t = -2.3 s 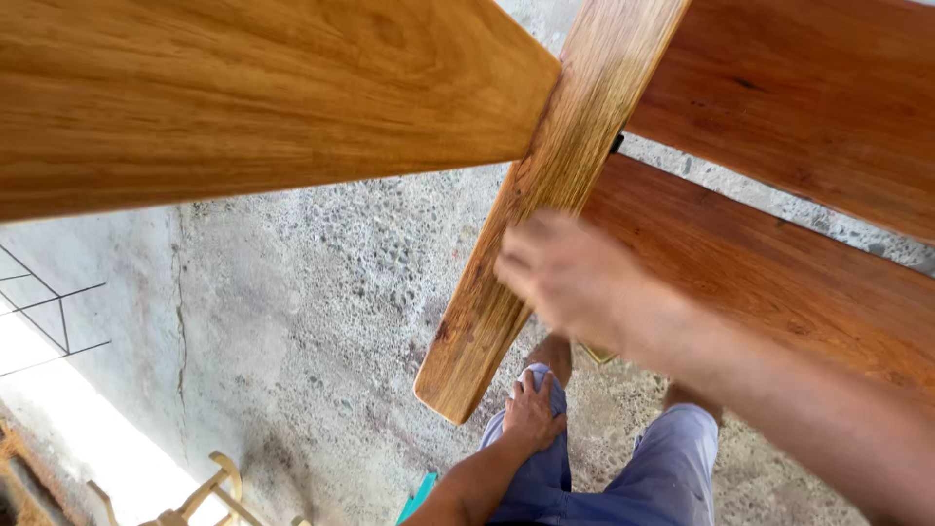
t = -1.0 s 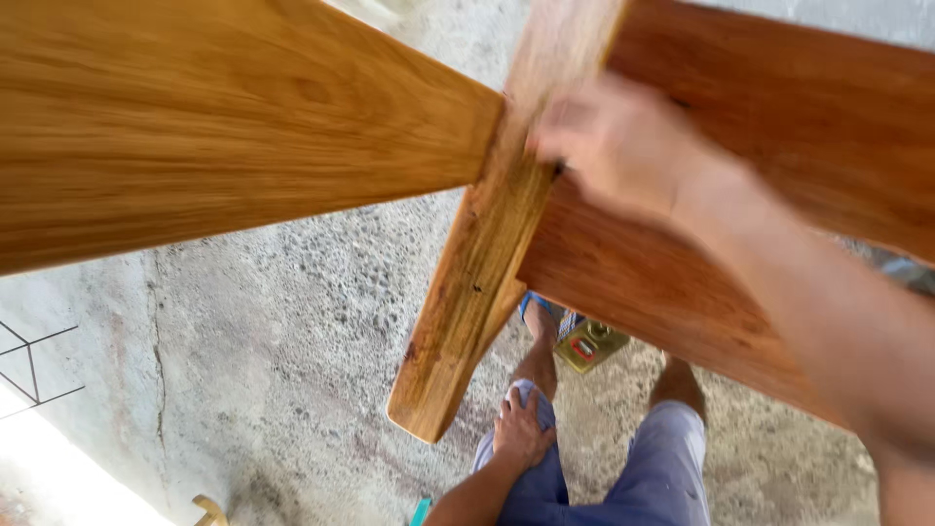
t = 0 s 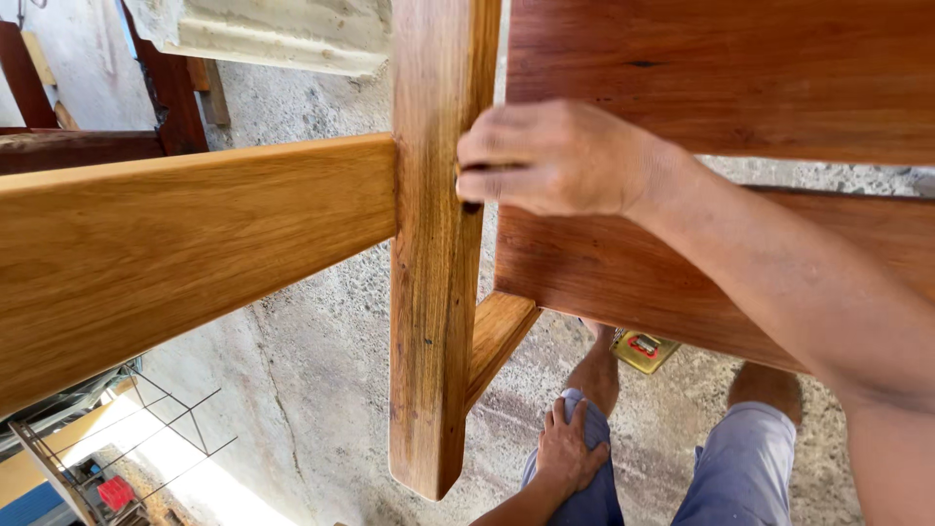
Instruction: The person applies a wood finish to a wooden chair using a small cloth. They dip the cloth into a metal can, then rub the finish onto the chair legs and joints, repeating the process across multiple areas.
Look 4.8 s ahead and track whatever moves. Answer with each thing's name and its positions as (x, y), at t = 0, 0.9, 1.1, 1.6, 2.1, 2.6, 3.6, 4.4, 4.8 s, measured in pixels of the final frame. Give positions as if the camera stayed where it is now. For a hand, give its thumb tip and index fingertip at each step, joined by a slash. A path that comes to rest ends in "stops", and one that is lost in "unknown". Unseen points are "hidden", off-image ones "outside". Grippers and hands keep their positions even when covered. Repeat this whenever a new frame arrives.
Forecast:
small orange-stained cloth: (460, 186) (472, 184) (490, 185) (490, 257) (505, 231) (480, 212) (480, 218) (492, 217) (522, 189)
right hand: (469, 164)/(466, 176) (487, 186)/(477, 172) (497, 179)/(485, 169) (487, 248)/(486, 237) (469, 215)/(472, 206) (475, 210)/(472, 209) (486, 228)/(482, 216) (494, 213)/(492, 204) (500, 180)/(497, 173)

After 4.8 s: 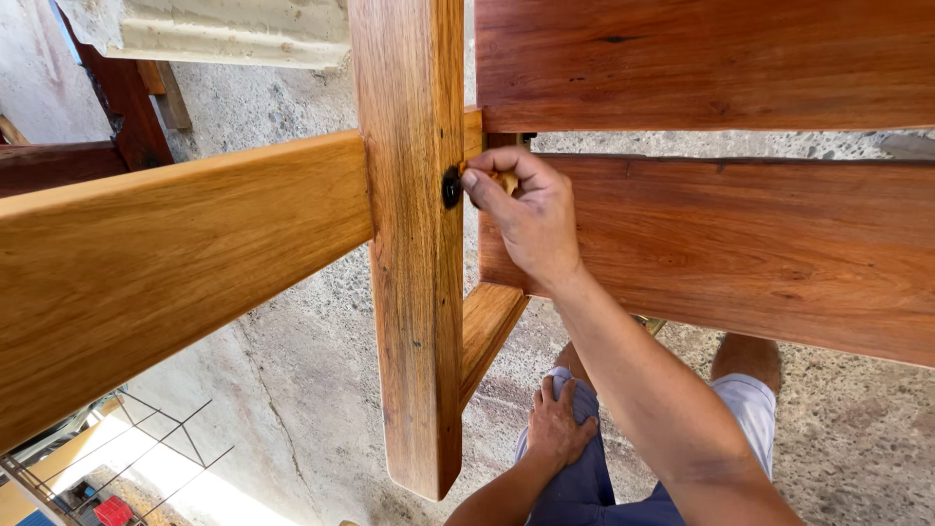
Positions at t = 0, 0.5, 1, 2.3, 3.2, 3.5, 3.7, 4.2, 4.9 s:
small orange-stained cloth: (494, 178) (443, 172) (432, 181) (493, 196) (396, 41) hidden hidden hidden hidden
left hand: (593, 424)/(568, 377) (592, 423)/(566, 377) (593, 424)/(567, 378) (600, 420)/(569, 378) (603, 421)/(576, 379) (612, 427)/(585, 386) (630, 420)/(597, 383) (588, 448)/(576, 422) (538, 441)/(542, 427)
right hand: (471, 171)/(468, 164) (449, 173)/(446, 165) (442, 172)/(435, 177) (455, 201)/(464, 208) (427, 240)/(434, 235) (349, 54)/(365, 54) outside (422, 376)/(427, 363) (424, 401)/(411, 383)

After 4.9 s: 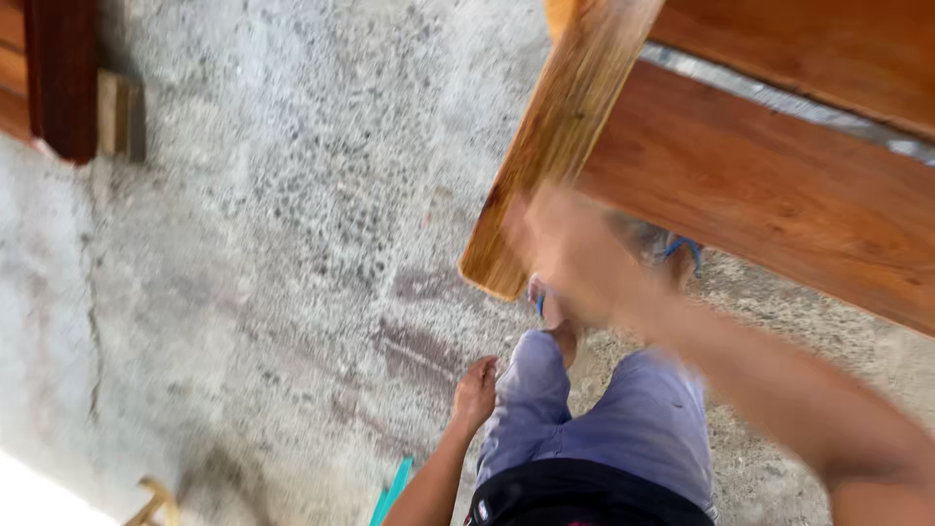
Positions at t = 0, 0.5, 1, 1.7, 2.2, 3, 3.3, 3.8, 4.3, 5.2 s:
small orange-stained cloth: hidden (593, 72) (564, 150) (604, 90) (583, 148) (584, 133) (578, 156) (568, 192) (559, 225) (530, 224)
left hand: (493, 365)/(497, 354) (508, 341)/(510, 333) (463, 305)/(465, 281) (464, 242)/(415, 230) (468, 248)/(415, 235) (464, 237)/(411, 227) (448, 249)/(406, 228) (418, 293)/(406, 270) (569, 276)/(567, 262) (439, 273)/(410, 178)
right hand: (515, 227)/(505, 207) (563, 157)/(555, 147) (598, 122)/(581, 126) (609, 120)/(582, 121) (612, 124)/(592, 124) (609, 110)/(590, 115) (557, 165)/(548, 147) (546, 272)/(530, 269) (563, 262)/(567, 255) (529, 248)/(536, 240)

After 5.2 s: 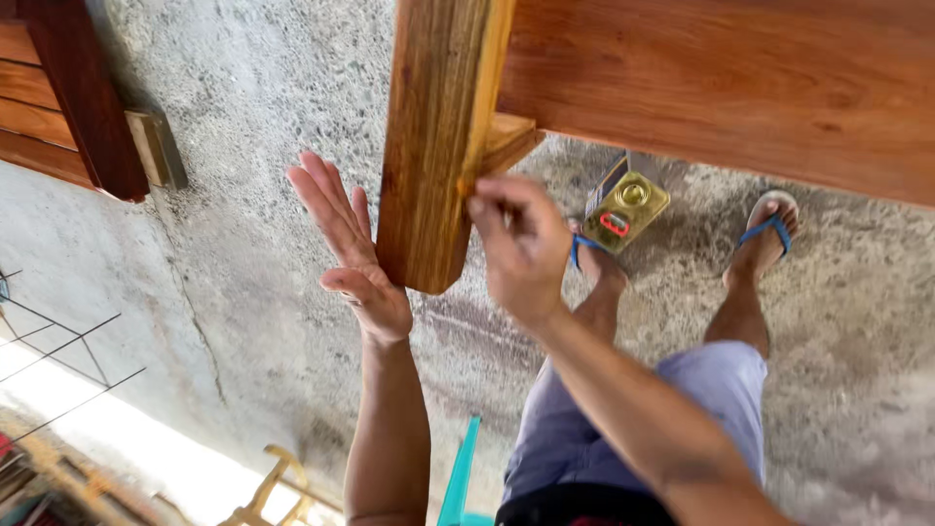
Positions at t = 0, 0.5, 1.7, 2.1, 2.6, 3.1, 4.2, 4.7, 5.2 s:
small orange-stained cloth: (466, 187) (460, 215) (740, 246) (759, 244) (773, 245) (754, 255) (744, 267) (767, 274) (721, 250)
gold rectangular metal can: (625, 209) (625, 209) (625, 209) (625, 209) (625, 209) (625, 209) (625, 209) (625, 209) (704, 277)
left hand: (321, 280)/(295, 172) (307, 282)/(284, 185) (704, 237)/(712, 227) (742, 252)/(731, 227) (754, 249)/(748, 228) (732, 247)/(745, 240) (729, 265)/(726, 251) (645, 245)/(615, 186) (676, 331)/(687, 270)
right hand: (471, 215)/(476, 205) (469, 202)/(476, 193) (775, 253)/(773, 237) (787, 254)/(781, 233) (792, 248)/(783, 242) (779, 247)/(768, 235) (752, 254)/(738, 246) (779, 259)/(765, 249) (725, 251)/(723, 242)

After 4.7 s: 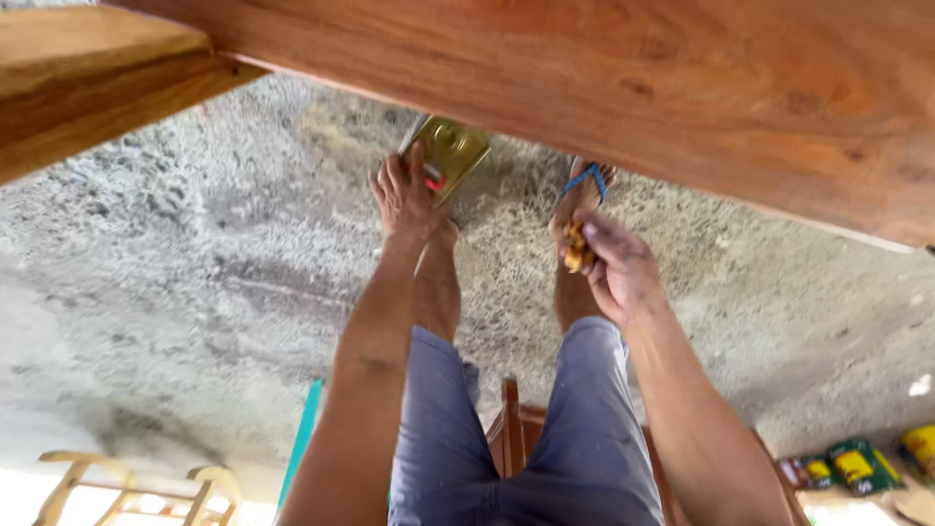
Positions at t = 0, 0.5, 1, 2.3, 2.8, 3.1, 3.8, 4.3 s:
small orange-stained cloth: (577, 245) (530, 224) (510, 271) (567, 223) (522, 251) outside outside hidden
gold rectangular metal can: (444, 155) (513, 279) (567, 321) (529, 183) (464, 156) stops
left hand: (460, 206)/(419, 129) (473, 336)/(485, 260) (531, 365)/(518, 286) (492, 227)/(515, 146) (489, 208)/(458, 129) (414, 331)/(359, 265) (365, 276)/(332, 223) (352, 285)/(320, 213)
right hand: (589, 229)/(577, 217) (533, 226)/(532, 213) (507, 263)/(499, 251) (579, 211)/(572, 197) (544, 236)/(534, 214) outside unknown

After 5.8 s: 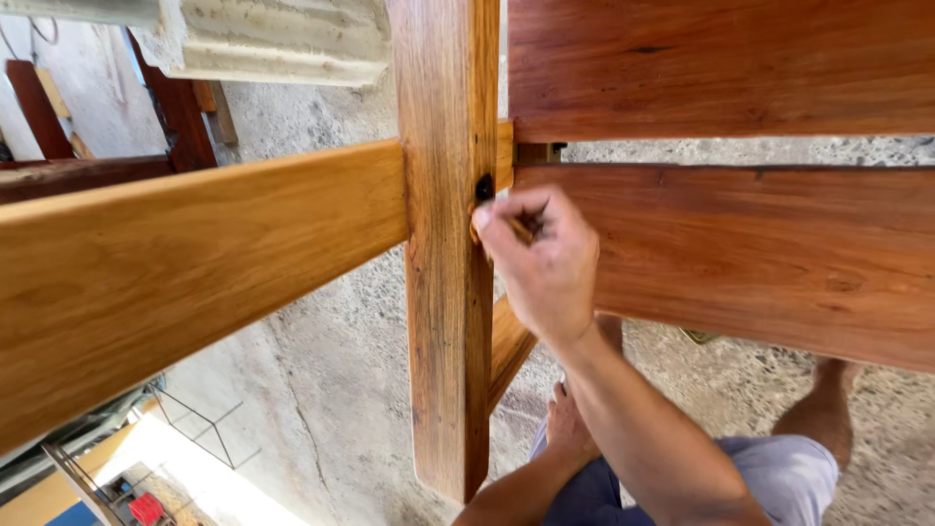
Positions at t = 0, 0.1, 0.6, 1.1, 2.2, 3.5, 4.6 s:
small orange-stained cloth: (504, 228) (491, 239) (487, 232) (524, 242) (503, 225) (531, 170) (516, 181)
right hand: (483, 218)/(494, 218) (487, 207)/(500, 208) (489, 194)/(506, 191) (497, 228)/(506, 226) (487, 210)/(500, 211) (500, 172)/(514, 170) (491, 184)/(487, 176)

